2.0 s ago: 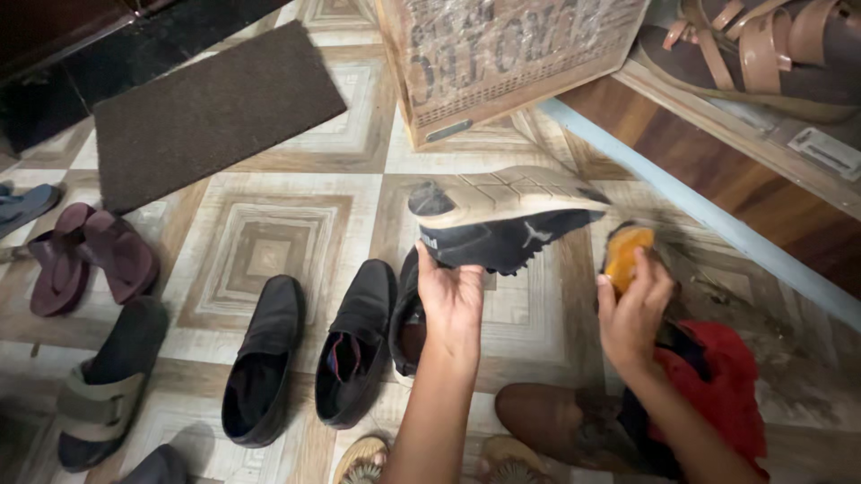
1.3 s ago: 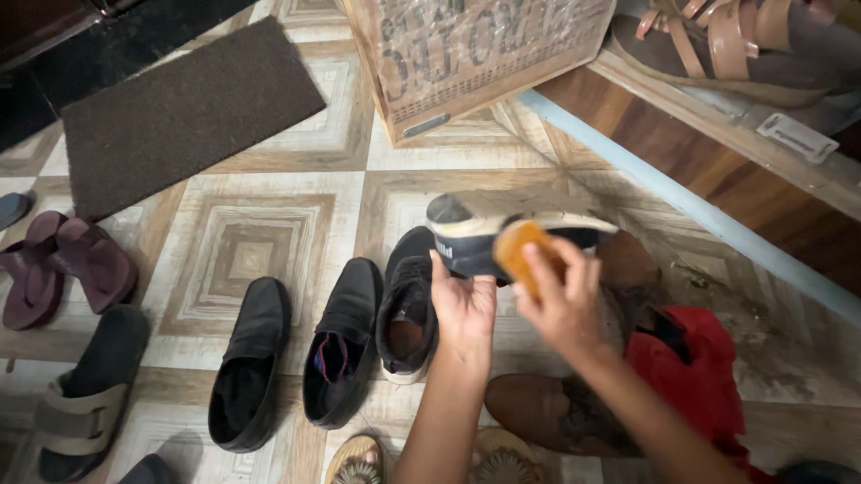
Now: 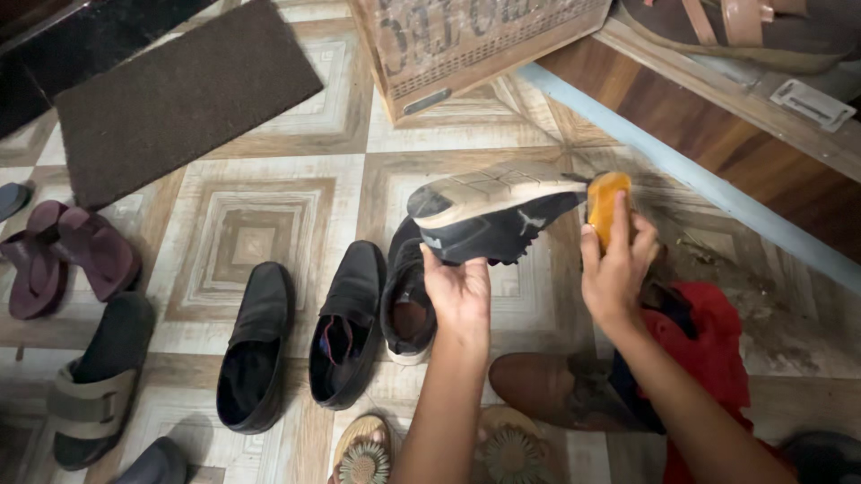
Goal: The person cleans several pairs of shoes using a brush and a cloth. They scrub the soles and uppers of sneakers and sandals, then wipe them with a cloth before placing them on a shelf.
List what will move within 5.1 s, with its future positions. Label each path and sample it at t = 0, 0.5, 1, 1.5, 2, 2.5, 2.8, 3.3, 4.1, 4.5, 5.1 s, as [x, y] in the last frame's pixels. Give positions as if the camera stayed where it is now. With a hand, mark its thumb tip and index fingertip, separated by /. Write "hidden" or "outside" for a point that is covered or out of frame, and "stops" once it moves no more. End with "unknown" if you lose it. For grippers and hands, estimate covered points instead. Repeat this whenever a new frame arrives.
black sneaker with white sole: [492, 218] [492, 222] [531, 218] [510, 228] [551, 271] [499, 264] [498, 264] [495, 261] [515, 276] [521, 300] [521, 285]
orange shoe brush with black bristles: [608, 206] [614, 226] [584, 208] [588, 229] [587, 243] [569, 297] [565, 301] [551, 294] [515, 257] [528, 243] [523, 250]
left hand: [421, 240]/[442, 212] [412, 229]/[445, 206] [507, 209]/[537, 199] [531, 223]/[540, 214] [576, 311]/[558, 311] [509, 338]/[491, 328] [518, 266]/[521, 278] [479, 256]/[492, 252] [486, 285]/[514, 272] [521, 303]/[536, 312] [584, 320]/[556, 292]
right hand: [582, 231]/[618, 192] [594, 246]/[626, 210] [565, 245]/[574, 207] [562, 266]/[575, 218] [593, 256]/[592, 226] [573, 283]/[573, 263] [568, 283]/[568, 268] [553, 291]/[552, 262] [524, 281]/[517, 244] [541, 265]/[533, 230] [541, 279]/[527, 246]

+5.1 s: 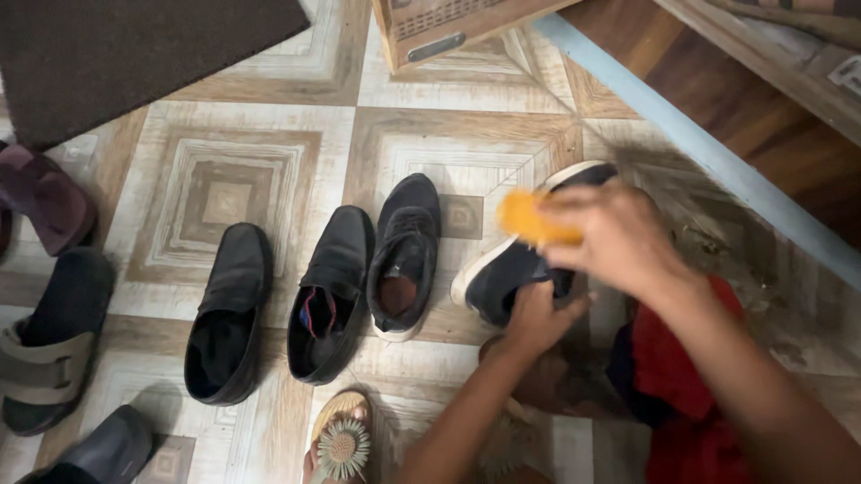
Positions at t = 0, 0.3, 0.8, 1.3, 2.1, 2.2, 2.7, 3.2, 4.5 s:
black sneaker with white sole: [527, 255] [551, 225] [552, 229] [527, 243] [522, 246] [501, 231] [500, 237] stops
orange shoe brush with black bristles: [535, 219] [501, 261] [491, 266] [574, 163] [571, 181] [563, 216] [539, 232] [535, 214] [610, 273]
left hand: [593, 298]/[564, 266] [582, 298]/[575, 265] [576, 298]/[563, 264] [568, 289]/[554, 252] [508, 265]/[515, 243] [464, 248]/[510, 234] [430, 245]/[509, 229] [438, 242]/[491, 245] [478, 220]/[513, 223]
right hand: [553, 252]/[540, 214] [518, 295]/[514, 248] [504, 302]/[500, 262] [568, 201]/[581, 156] [563, 214]/[565, 175] [558, 248]/[559, 209] [541, 263]/[547, 221] [539, 247]/[542, 205] [630, 267]/[621, 236]

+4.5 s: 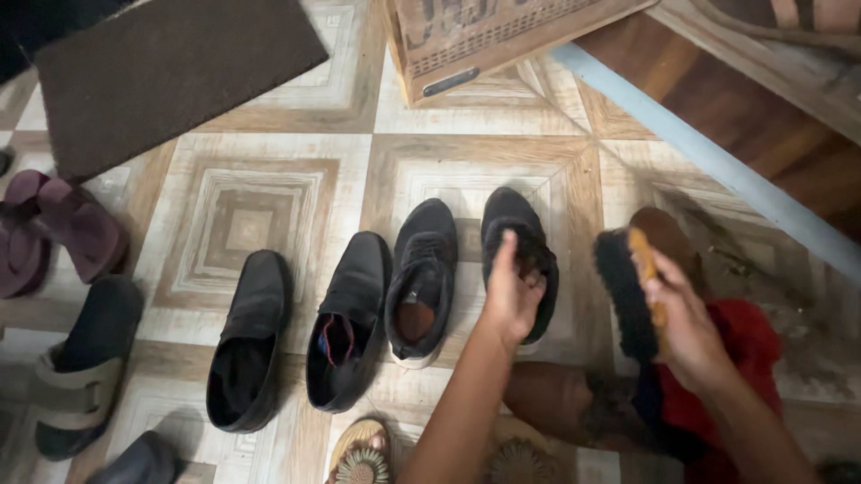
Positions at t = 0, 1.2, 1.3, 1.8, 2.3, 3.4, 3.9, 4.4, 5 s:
black sneaker with white sole: [521, 258] [530, 272] [530, 272] [530, 272] [530, 272] [556, 262] [552, 265] [547, 259] [532, 262]
black sneaker with white sole: [421, 281] [444, 260] [449, 263] [446, 249] [457, 253] [488, 260] [486, 262] [483, 262] [468, 271]
orange shoe brush with black bristles: [631, 293] [516, 222] [472, 224] [458, 227] [636, 250] [625, 341] stops
left hand: [495, 239]/[531, 242] [457, 267]/[463, 276] [472, 276]/[478, 287] [496, 272]/[493, 267] [486, 297]/[462, 289] [468, 294]/[458, 249] [470, 307]/[461, 261] [466, 307]/[461, 262] [404, 264]/[404, 252]
right hand: [651, 288]/[641, 255] [522, 246]/[519, 213] [481, 254]/[473, 216] [466, 235]/[451, 211] [615, 261]/[673, 204] [522, 311]/[533, 294] [501, 318]/[533, 288] [510, 285]/[529, 277] [498, 295]/[514, 285]

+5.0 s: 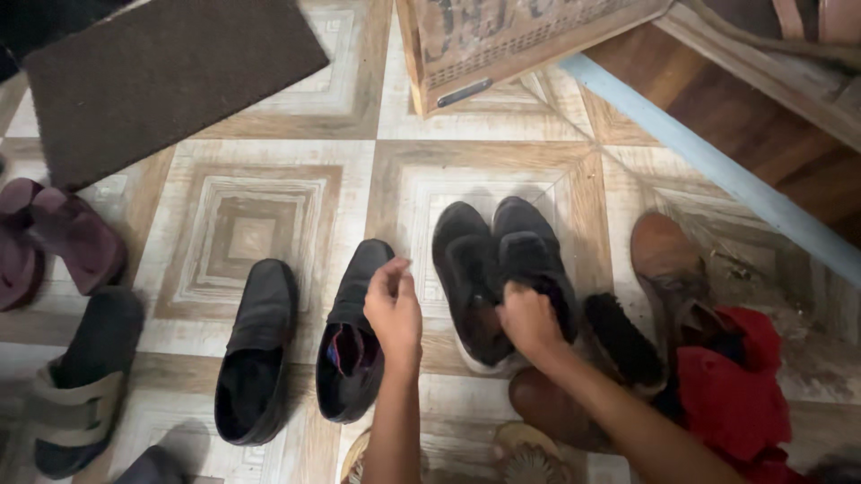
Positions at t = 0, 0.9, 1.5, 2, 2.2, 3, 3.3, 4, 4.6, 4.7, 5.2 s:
black sneaker with white sole: [534, 269] [601, 253] hidden hidden hidden hidden hidden hidden hidden hidden hidden
black sneaker with white sole: [471, 282] [531, 301] hidden hidden hidden hidden hidden hidden hidden hidden hidden
black leather loafer: [256, 351] [256, 351] hidden hidden hidden hidden hidden [281, 325] [414, 314] [416, 317] [446, 340]
black leather loafer with colorful sock inside: [351, 332] [351, 332] hidden hidden hidden hidden hidden [395, 311] [483, 331] [513, 344] [576, 374]
red cloth: [733, 390] [733, 390] [733, 390] [733, 390] [733, 390] [733, 390] [733, 390] [733, 390] [733, 390] [733, 390] [811, 459]
left hand: [405, 276]/[405, 263] [420, 206]/[432, 180] unknown
right hand: [501, 303]/[516, 292] [596, 302]/[598, 247] unknown

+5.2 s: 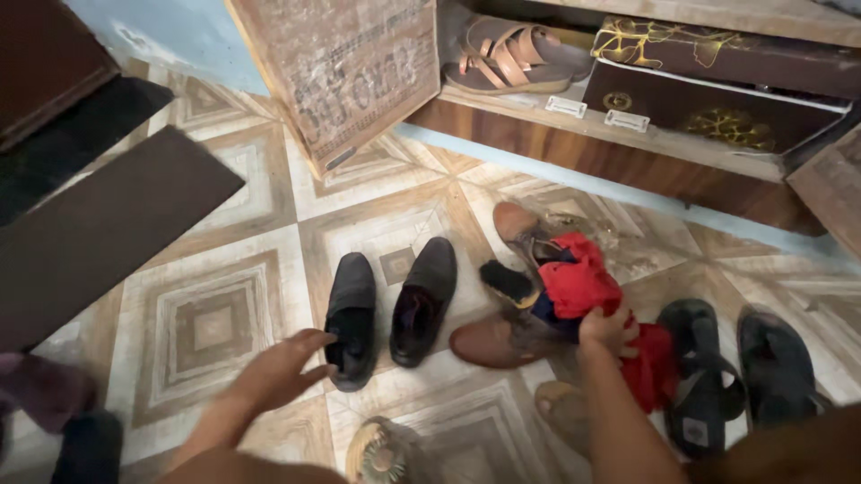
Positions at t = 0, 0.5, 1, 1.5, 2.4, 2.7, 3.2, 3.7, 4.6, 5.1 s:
red cloth: [603, 312] [636, 281] [569, 263] [633, 304] [656, 362] stops
navy blue sock: [552, 312] [599, 289] [552, 243] [497, 218] [513, 293] [527, 266] [535, 272] [501, 264] [431, 336] [409, 325]
left hand: [330, 370]/[334, 335] [444, 324]/[451, 287] [518, 301]/[505, 247] [451, 223]/[461, 206] [478, 302]/[479, 284] [494, 296]/[489, 270] [453, 251]/[461, 252] [456, 255]/[462, 241] [384, 280]/[402, 303] [357, 275]/[376, 298]
right hand: [594, 304]/[622, 302] [678, 283]/[664, 280] [622, 200]/[599, 197] [710, 280]/[689, 283] [499, 295]/[516, 258] [547, 247]/[532, 238] [564, 257]/[547, 250] [522, 293]/[512, 296] [514, 331]/[537, 326] [521, 338]/[545, 312]

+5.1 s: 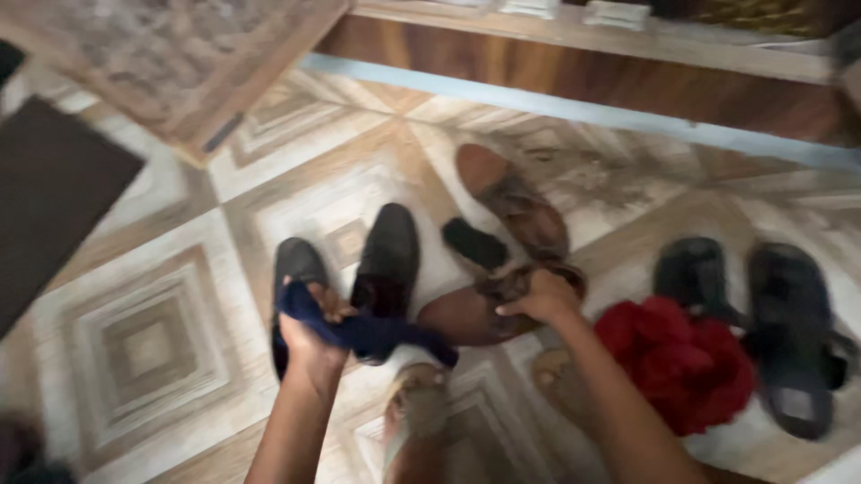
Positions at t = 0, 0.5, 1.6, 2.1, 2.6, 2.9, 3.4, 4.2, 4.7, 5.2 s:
navy blue sock: [363, 333] [416, 398] [428, 371] [398, 283] [475, 146] [443, 89] outside hidden hidden hidden
brown leather lace-up shoe: [500, 305] [484, 317] [497, 317] [497, 317] [497, 317] [497, 317] hidden hidden hidden hidden
left hand: [289, 280]/[316, 307] [395, 322]/[413, 338] [418, 319]/[426, 323] [339, 233]/[380, 240] outside outside unknown
right hand: [501, 316]/[526, 280] [487, 320]/[490, 321] [517, 180]/[513, 188] [431, 298]/[412, 245] [504, 68]/[461, 83] [490, 148]/[454, 121] unknown

